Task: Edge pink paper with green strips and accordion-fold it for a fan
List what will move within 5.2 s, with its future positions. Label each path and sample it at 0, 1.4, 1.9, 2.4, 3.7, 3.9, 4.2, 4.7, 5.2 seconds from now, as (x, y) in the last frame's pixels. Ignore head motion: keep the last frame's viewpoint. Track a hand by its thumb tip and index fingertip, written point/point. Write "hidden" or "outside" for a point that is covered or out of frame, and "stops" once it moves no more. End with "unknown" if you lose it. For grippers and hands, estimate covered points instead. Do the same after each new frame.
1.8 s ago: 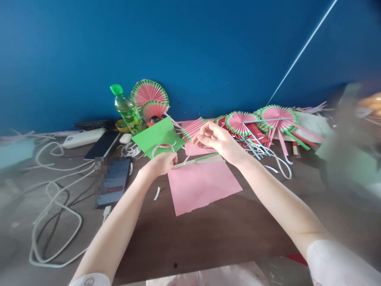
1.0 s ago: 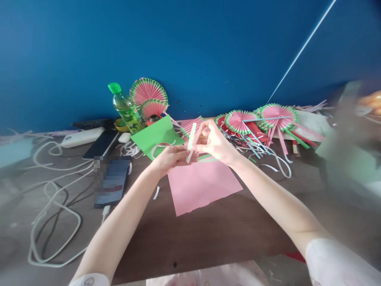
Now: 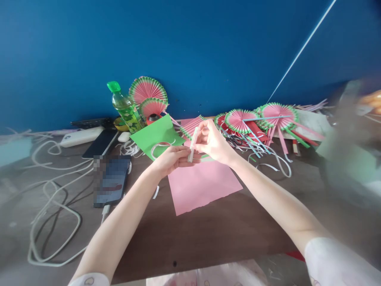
pale green paper strip: (193, 145) (194, 147) (194, 149) (195, 151) (195, 154) stops
left hand: (191, 151)/(197, 152) (199, 159)/(200, 150) (201, 160)/(202, 149) (199, 157)/(203, 151) (198, 153)/(204, 153) (199, 153)/(204, 153) (200, 154)/(205, 154) (198, 149)/(202, 154) (200, 156)/(203, 156)
right hand: (193, 147)/(201, 133) (195, 143)/(199, 132) (195, 141)/(200, 133) (194, 143)/(199, 135) (195, 136)/(198, 138) (195, 136)/(197, 138) (193, 137)/(199, 136) (192, 140)/(197, 130) (196, 136)/(199, 131)

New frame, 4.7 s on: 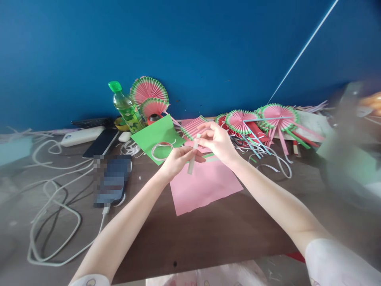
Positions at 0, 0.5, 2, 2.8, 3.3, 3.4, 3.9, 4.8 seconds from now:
pale green paper strip: (193, 157) (195, 157) (183, 180) stops
white tape roll: (162, 151) (162, 151) (173, 141) (182, 142) (183, 142) (183, 142) (185, 146) (183, 152)
left hand: (199, 149)/(203, 155) (201, 156)/(204, 156) (167, 149)/(165, 149) (189, 158)/(189, 160) (190, 159)/(193, 162) (190, 158)/(193, 161) (190, 157)/(191, 159) (185, 152)/(192, 154)
right hand: (194, 140)/(198, 130) (197, 136)/(200, 131) (189, 148)/(188, 137) (186, 149)/(188, 133) (188, 147)/(184, 133) (190, 145)/(183, 134) (194, 137)/(195, 136) (203, 130)/(206, 134)

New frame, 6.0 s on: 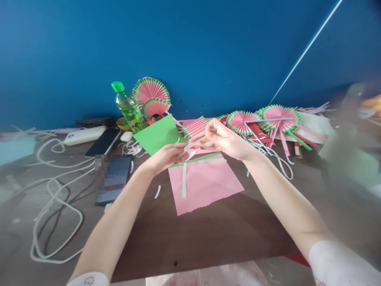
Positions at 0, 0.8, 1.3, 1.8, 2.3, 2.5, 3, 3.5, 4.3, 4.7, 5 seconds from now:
pale green paper strip: (184, 180) (184, 180) (184, 180) (184, 180) (184, 180) (184, 180) (184, 180) (184, 180) (180, 181) (189, 174) (192, 175)
white tape roll: (188, 150) (186, 150) (186, 150) (189, 146) (193, 144) (192, 143) (189, 143) (174, 139) (164, 152) stops
piece of white tape: hidden hidden hidden hidden hidden hidden hidden (252, 138) (204, 134) (199, 136) (198, 135)
left hand: (185, 151)/(193, 151) (185, 152)/(189, 154) (185, 151)/(191, 151) (185, 148)/(194, 146) (188, 147)/(198, 142) (192, 147)/(201, 141) (191, 150)/(200, 142) (176, 143)/(183, 145) (185, 170)/(184, 167) (195, 161)/(196, 162) (198, 161)/(199, 160)
right hand: (206, 131)/(211, 136) (207, 131)/(212, 136) (205, 130)/(211, 135) (203, 141)/(207, 144) (202, 158)/(203, 163) (201, 164)/(199, 172) (200, 164)/(197, 173) (267, 105)/(276, 108) (201, 143)/(212, 123) (196, 146)/(208, 124) (194, 147)/(206, 125)

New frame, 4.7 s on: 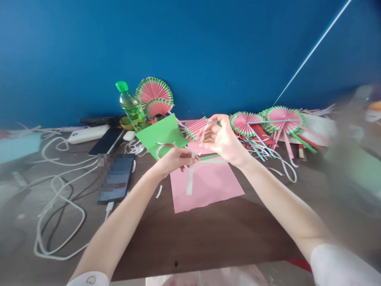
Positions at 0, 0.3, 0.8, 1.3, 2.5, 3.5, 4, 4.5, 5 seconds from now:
pale green paper strip: (191, 175) (195, 175) (198, 175) (197, 176) (196, 173) (169, 167) (187, 155) (195, 156) (196, 157)
piece of white tape: (202, 137) (201, 135) (201, 136) (201, 136) (201, 135) (198, 141) (200, 145) (207, 149) hidden
left hand: (197, 162)/(198, 162) (200, 161)/(202, 161) (203, 161)/(204, 160) (204, 161)/(205, 159) (202, 152)/(202, 156) (189, 155)/(192, 160) (190, 157)/(191, 162) (191, 159)/(197, 161) (193, 159)/(190, 162)
right hand: (199, 147)/(212, 124) (196, 147)/(209, 125) (196, 144)/(210, 125) (196, 144)/(209, 124) (195, 145)/(209, 121) (206, 163)/(204, 161) (203, 164)/(200, 161) (198, 160)/(199, 159) (197, 158)/(194, 156)

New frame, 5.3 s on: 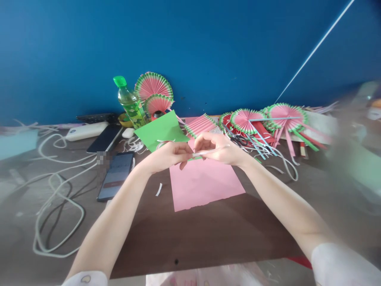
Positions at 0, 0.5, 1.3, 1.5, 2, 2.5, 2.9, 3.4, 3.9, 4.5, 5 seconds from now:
left hand: (194, 156)/(192, 159) (192, 159)/(192, 160) (190, 161)/(191, 161) (190, 161)/(191, 162) (191, 161)/(191, 162) (190, 158)/(190, 161) (189, 157)/(189, 159) (191, 155)/(188, 158) (189, 155)/(187, 158) (186, 155)/(186, 159) (184, 155)/(186, 158)
right hand: (199, 155)/(196, 151) (199, 157)/(197, 152) (200, 158)/(198, 153) (200, 158)/(197, 153) (198, 157)/(197, 155) (204, 156)/(201, 154) (206, 155)/(209, 152) (206, 153)/(210, 150) (205, 150)/(210, 150) (204, 155)/(209, 153) (202, 157)/(208, 156)

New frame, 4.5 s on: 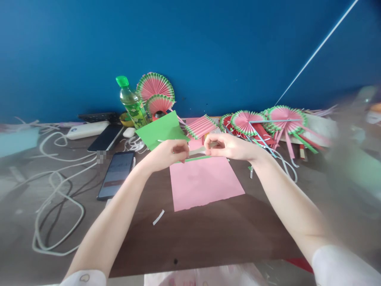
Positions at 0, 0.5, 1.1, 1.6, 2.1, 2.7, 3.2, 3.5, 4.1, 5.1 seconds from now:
pale green paper strip: (197, 153) (197, 154) (197, 153) (198, 152) (197, 150) (198, 149) (198, 151) (199, 151) (194, 156) (175, 171)
left hand: (187, 155)/(187, 159) (185, 155)/(187, 158) (192, 153)/(186, 158) (192, 152)/(185, 156) (193, 151)/(181, 154) (192, 149)/(181, 151) (191, 150)/(181, 154) (188, 152)/(185, 157) (188, 156)/(186, 159) (174, 157)/(172, 156)
right hand: (205, 156)/(210, 153) (203, 158)/(209, 156) (203, 155)/(206, 157) (203, 153)/(209, 153) (203, 151)/(211, 151) (204, 150)/(210, 144) (210, 153)/(208, 154) (214, 150)/(209, 154) (203, 161)/(204, 162) (203, 162)/(197, 164)

